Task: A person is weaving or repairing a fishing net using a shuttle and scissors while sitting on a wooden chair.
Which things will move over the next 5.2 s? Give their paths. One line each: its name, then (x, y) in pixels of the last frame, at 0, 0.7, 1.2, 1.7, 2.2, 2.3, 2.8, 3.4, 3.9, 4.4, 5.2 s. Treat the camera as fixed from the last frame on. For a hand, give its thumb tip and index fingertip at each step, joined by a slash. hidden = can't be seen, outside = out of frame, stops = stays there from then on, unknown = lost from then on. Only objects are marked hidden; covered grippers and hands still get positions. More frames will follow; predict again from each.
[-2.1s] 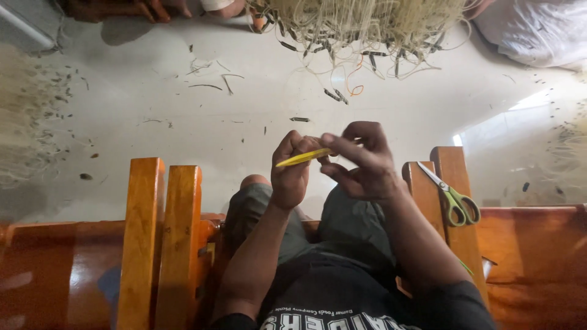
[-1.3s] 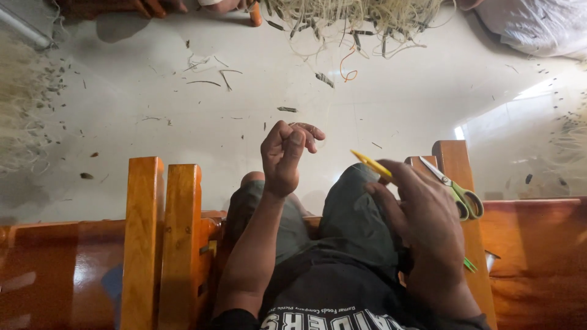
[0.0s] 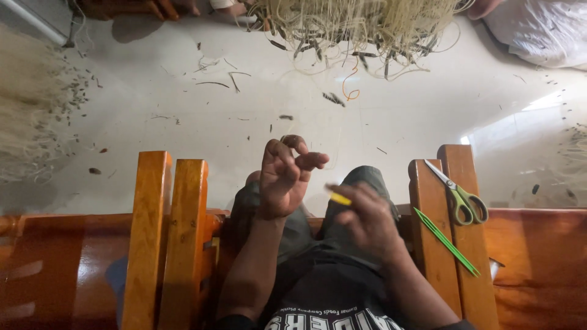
yellow netting shuttle: (341, 199) (339, 171) (313, 274) (360, 261) (351, 203) (354, 155) (340, 124) (362, 202) (378, 175) (380, 174) (341, 231)
translucent fishing net with weights: (353, 29) (369, 29) (368, 23) (347, 26) (338, 38) (339, 40) (344, 42) (364, 38) (367, 39) (356, 43) (345, 53)
left hand: (293, 171)/(287, 165) (314, 182)/(310, 170) (303, 158)/(305, 152) (300, 148)/(270, 143) (292, 150)/(268, 146) (292, 151)/(271, 151) (294, 162)/(268, 158) (292, 159)/(279, 152) (290, 159)/(276, 158) (290, 161)/(277, 163) (293, 171)/(284, 170)
right hand: (338, 216)/(325, 189) (344, 182)/(355, 156) (303, 284)/(306, 287) (386, 308)/(385, 309) (373, 193)/(361, 191) (373, 151)/(350, 151) (328, 155)/(305, 162) (357, 197)/(351, 191) (368, 196)/(362, 186) (353, 185)/(346, 180) (318, 225)/(314, 228)

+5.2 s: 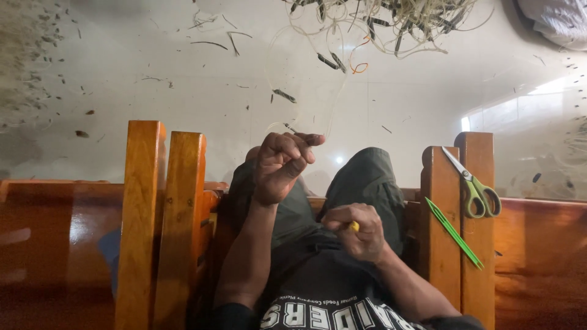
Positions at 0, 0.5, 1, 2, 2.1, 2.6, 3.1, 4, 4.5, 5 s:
yellow netting shuttle: (353, 226) (333, 193) (371, 122) (418, 147) (389, 153) (348, 218) (341, 161) (372, 135) (509, 221) (418, 185)
translucent fishing net with weights: (381, 20) (395, 12) (404, 4) outside outside (394, 5) outside outside outside outside
left hand: (305, 159)/(295, 157) (308, 158)/(291, 147) (295, 151)/(283, 153) (295, 143)/(288, 135) (296, 141)/(287, 134) (319, 134)/(305, 122) (278, 118)/(285, 119) (330, 155)/(328, 142) (384, 168)/(372, 151) (387, 161)/(362, 142)
right hand: (329, 219)/(323, 221) (351, 199)/(325, 169) (342, 133)/(349, 126) (424, 165)/(413, 157) (381, 171)/(383, 145) (326, 210)/(314, 206) (356, 170)/(333, 153) (367, 149)/(398, 120) (487, 231)/(508, 221) (418, 191)/(417, 175)

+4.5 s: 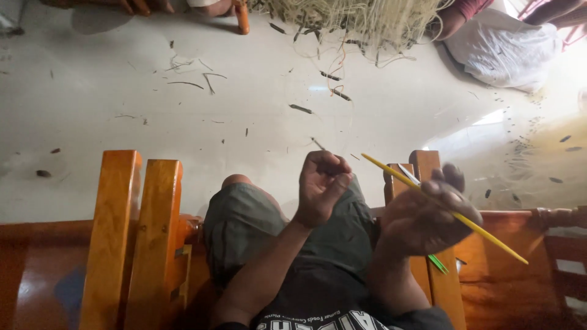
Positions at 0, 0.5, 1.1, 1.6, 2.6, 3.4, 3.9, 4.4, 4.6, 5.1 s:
yellow netting shuttle: (444, 207) (375, 190) (328, 182) (374, 172) (315, 208) (314, 213) (341, 171) (306, 160) (299, 173) (428, 226)
translucent fishing net with weights: (344, 22) (342, 30) (336, 37) (343, 36) (339, 49) (332, 45) (334, 31) (350, 17) (351, 12) (353, 7)
left hand: (346, 177)/(335, 163) (347, 170)/(325, 155) (292, 169)/(278, 165) (270, 165)/(254, 163) (268, 183)/(261, 168) (271, 191)/(252, 179) (267, 166)/(253, 166) (288, 163)/(272, 160) (303, 165)/(288, 158) (285, 150)/(262, 149)
right hand: (429, 217)/(444, 208) (376, 194)/(374, 181) (324, 188)/(324, 163) (365, 176)/(355, 163) (304, 212)/(296, 208) (306, 217)/(297, 217) (323, 186)/(313, 171) (308, 162)/(311, 148) (300, 180)/(305, 155) (431, 227)/(418, 223)

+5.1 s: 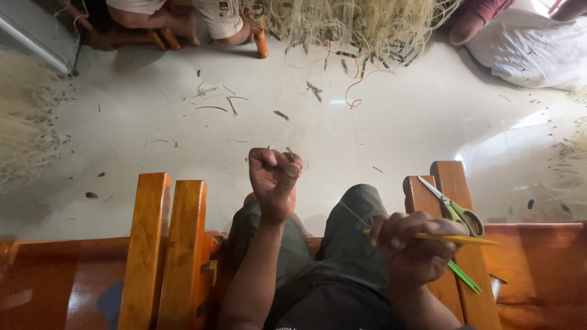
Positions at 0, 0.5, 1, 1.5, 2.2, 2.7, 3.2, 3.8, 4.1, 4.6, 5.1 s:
yellow netting shuttle: (438, 238) (326, 210) (331, 152) (403, 195) (423, 204) (405, 206) (395, 213) (378, 211) (373, 217) outside (466, 325)
translucent fishing net with weights: (350, 32) (352, 34) (338, 32) (335, 33) (352, 28) (354, 54) (355, 63) (353, 77) (349, 82) (352, 81) (359, 79)
left hand: (295, 167)/(274, 166) (294, 163)/(268, 168) (297, 175)/(279, 169) (311, 195)/(324, 194) (356, 156)/(362, 148) (326, 201)/(329, 194) (324, 210)/(319, 199) (307, 228)/(309, 210) (298, 227)/(294, 211) (290, 225)/(307, 224) (289, 221)/(301, 229)
right hand: (442, 240)/(427, 235) (330, 215)/(318, 220) (326, 136)/(306, 140) (384, 180)/(379, 174) (402, 183)/(394, 179) (393, 190)/(377, 187) (377, 195)/(364, 192) (357, 196)/(344, 195) (368, 212)/(342, 212) outside/(348, 327) outside/(395, 279)

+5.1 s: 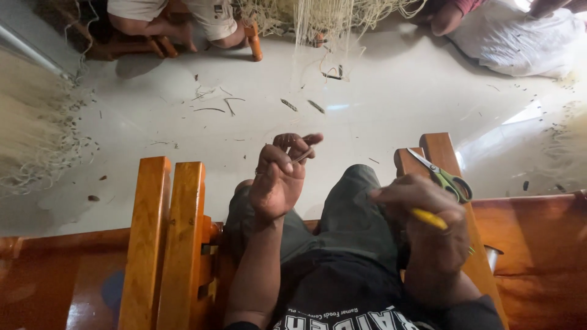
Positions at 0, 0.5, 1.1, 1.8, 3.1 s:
yellow netting shuttle: (429, 219) (399, 140) (383, 138) (312, 284) (357, 138)
left hand: (276, 164)/(287, 171) (302, 173)/(298, 165) (317, 192)/(305, 171) (311, 179)/(296, 163) (288, 167)/(296, 165)
right hand: (436, 215)/(371, 201) (349, 162)/(359, 145) (341, 162)/(350, 149) (309, 290)/(301, 283) (335, 161)/(313, 164)

